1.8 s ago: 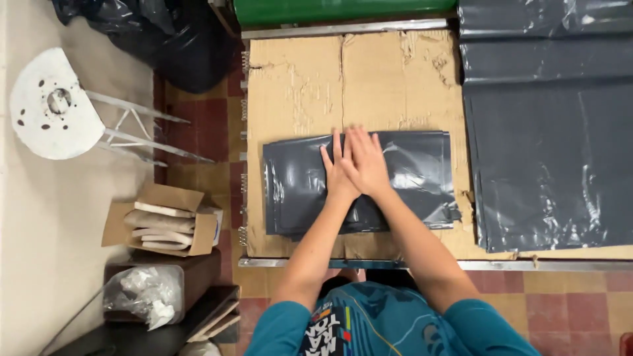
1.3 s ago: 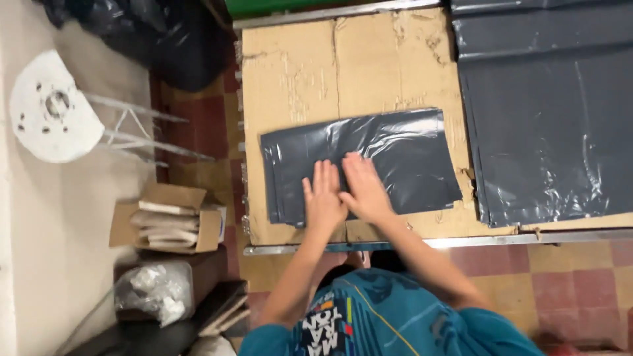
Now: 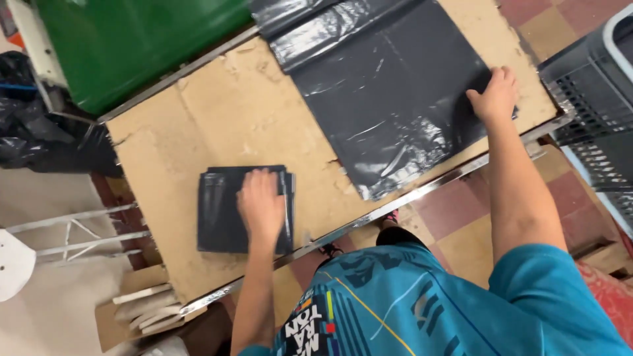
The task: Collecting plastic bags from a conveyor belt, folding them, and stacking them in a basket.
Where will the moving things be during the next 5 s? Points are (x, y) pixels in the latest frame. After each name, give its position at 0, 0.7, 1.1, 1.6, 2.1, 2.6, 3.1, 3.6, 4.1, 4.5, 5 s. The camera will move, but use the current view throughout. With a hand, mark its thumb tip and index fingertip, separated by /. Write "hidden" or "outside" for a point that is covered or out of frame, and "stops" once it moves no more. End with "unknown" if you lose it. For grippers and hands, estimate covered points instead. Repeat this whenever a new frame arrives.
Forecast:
black plastic bag bundle: (381, 84) (381, 58) (472, 159) (378, 76) (367, 67) (379, 91) (394, 92) (396, 106) (397, 103) (406, 132) (416, 108)
left hand: (281, 195)/(274, 173) (360, 153)/(366, 139) (398, 286)/(413, 286) (292, 43)/(284, 52) (304, 43)/(278, 36) (274, 110)/(296, 107) (401, 138)/(387, 112) (389, 123)/(388, 98) (365, 186)/(359, 172) (373, 113)/(383, 140) (361, 131)/(355, 144)
right hand: (469, 92)/(494, 71) (462, 37)/(468, 24) (619, 170)/(630, 148) outside outside (450, 89)/(448, 91) (386, 149)/(378, 106) (375, 118)/(371, 86) (391, 175)/(377, 138) (444, 171)/(441, 177) (448, 139)/(447, 142)

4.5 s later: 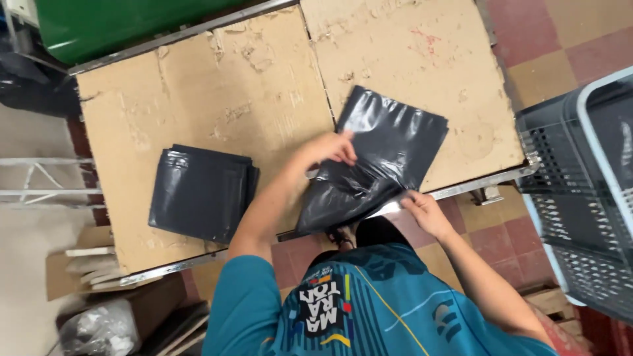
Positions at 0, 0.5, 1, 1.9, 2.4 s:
black plastic bag bundle: (203, 194) (203, 194) (203, 194) (203, 194) (220, 210)
black plastic bag bundle: (374, 158) (388, 140) (378, 157) (185, 193) (219, 205)
left hand: (351, 130)/(355, 158) (335, 145)/(327, 156) (350, 162)/(344, 159) (175, 193)/(145, 180) (207, 195)/(201, 183)
right hand: (406, 201)/(402, 205) (418, 170)/(417, 172) (406, 162)/(420, 149) (194, 255)/(184, 218) (240, 200)/(244, 159)

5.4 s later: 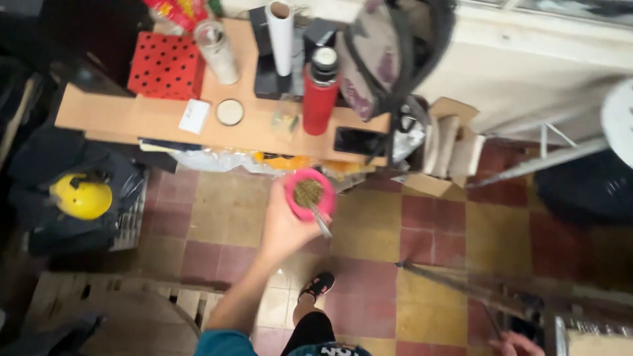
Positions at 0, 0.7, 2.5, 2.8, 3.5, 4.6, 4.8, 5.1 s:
pink mate cup with metal straw: (310, 195) outside (246, 112) (251, 120) hidden hidden hidden hidden
left hand: (330, 218)/(301, 178) outside (264, 117)/(240, 104) (292, 126)/(250, 110) outside outside outside outside
right hand: (503, 337)/(500, 333) outside unknown

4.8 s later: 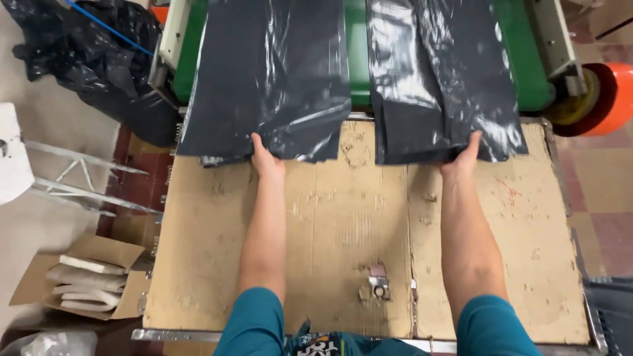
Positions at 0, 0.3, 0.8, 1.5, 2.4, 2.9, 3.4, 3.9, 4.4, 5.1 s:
black plastic bag bundle: (269, 81) (265, 163) outside (272, 205) (267, 205) (269, 200) (273, 201) (262, 246) (259, 257) (254, 263)
black plastic bag bundle: (443, 81) (446, 151) (447, 217) stops
left hand: (252, 126)/(260, 138) (240, 215)/(242, 220) outside (191, 275)/(165, 275) (203, 283)/(194, 294) (201, 270)/(185, 260) (259, 188)/(270, 184) (190, 204)/(208, 211) (261, 276)/(253, 246) (208, 268)/(180, 236)
right hand: (478, 129)/(461, 137) (476, 223)/(474, 224) outside (349, 231)/(342, 234) (331, 276)/(339, 277) (350, 253)/(363, 253) (320, 137)/(320, 122) (331, 277)/(319, 268) (245, 282)/(260, 241) (303, 245)/(324, 219)

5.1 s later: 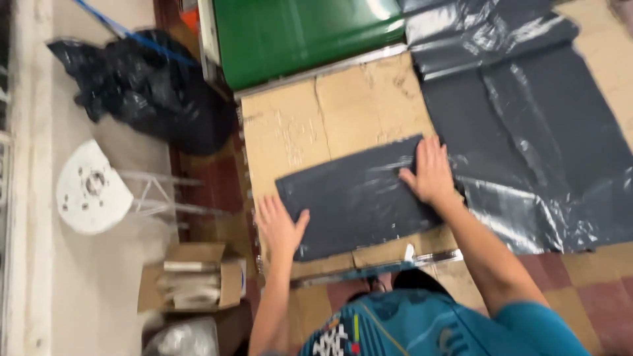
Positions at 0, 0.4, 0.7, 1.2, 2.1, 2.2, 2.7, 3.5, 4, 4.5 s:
black plastic bag bundle: (358, 198) (357, 207) (376, 198) (383, 194) (376, 193) stops
black plastic bag bundle: (519, 124) (519, 124) (519, 124) (519, 124) (517, 116) (520, 119) (619, 169) (498, 111) (500, 103) (507, 145)
left hand: (315, 217)/(283, 195) (354, 265)/(351, 263) (328, 193)/(328, 194) (338, 184)/(325, 189) (468, 168)/(485, 159) (470, 164)/(488, 156) (606, 239)/(599, 246) (447, 103)/(433, 107) (520, 90)/(513, 87) (424, 109)/(428, 118)
right hand: (393, 176)/(407, 145) (361, 267)/(351, 256) (403, 222)/(398, 226) (412, 209)/(408, 215) (626, 144)/outside outside outside (568, 50)/(589, 38) (561, 7)/outside (620, 143)/(618, 140)

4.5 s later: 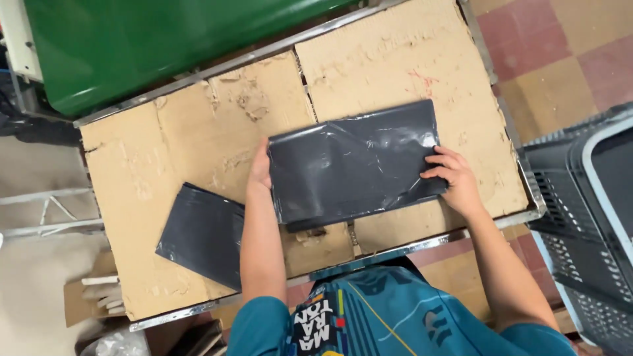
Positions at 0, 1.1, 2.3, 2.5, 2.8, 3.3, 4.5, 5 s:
black plastic bag bundle: (203, 235) (203, 235) (203, 235) (203, 235) (203, 235) (203, 235) (214, 248) (448, 279)
black plastic bag bundle: (354, 166) (359, 168) (402, 167) (404, 165) (405, 169) (209, 238) (215, 242) (451, 272)
left hand: (267, 135)/(281, 138) (357, 162)/(338, 130) (352, 163)/(342, 168) (360, 159)/(344, 159) (366, 168)/(353, 165) (155, 255)/(144, 257) (203, 210)/(193, 200) (433, 350)/(431, 334)
right hand: (428, 177)/(423, 175) (336, 162)/(346, 121) (436, 195)/(432, 208) (434, 190)/(433, 203) (428, 197)/(432, 195) (256, 232)/(258, 215) (216, 278)/(221, 232) (492, 304)/(490, 288)

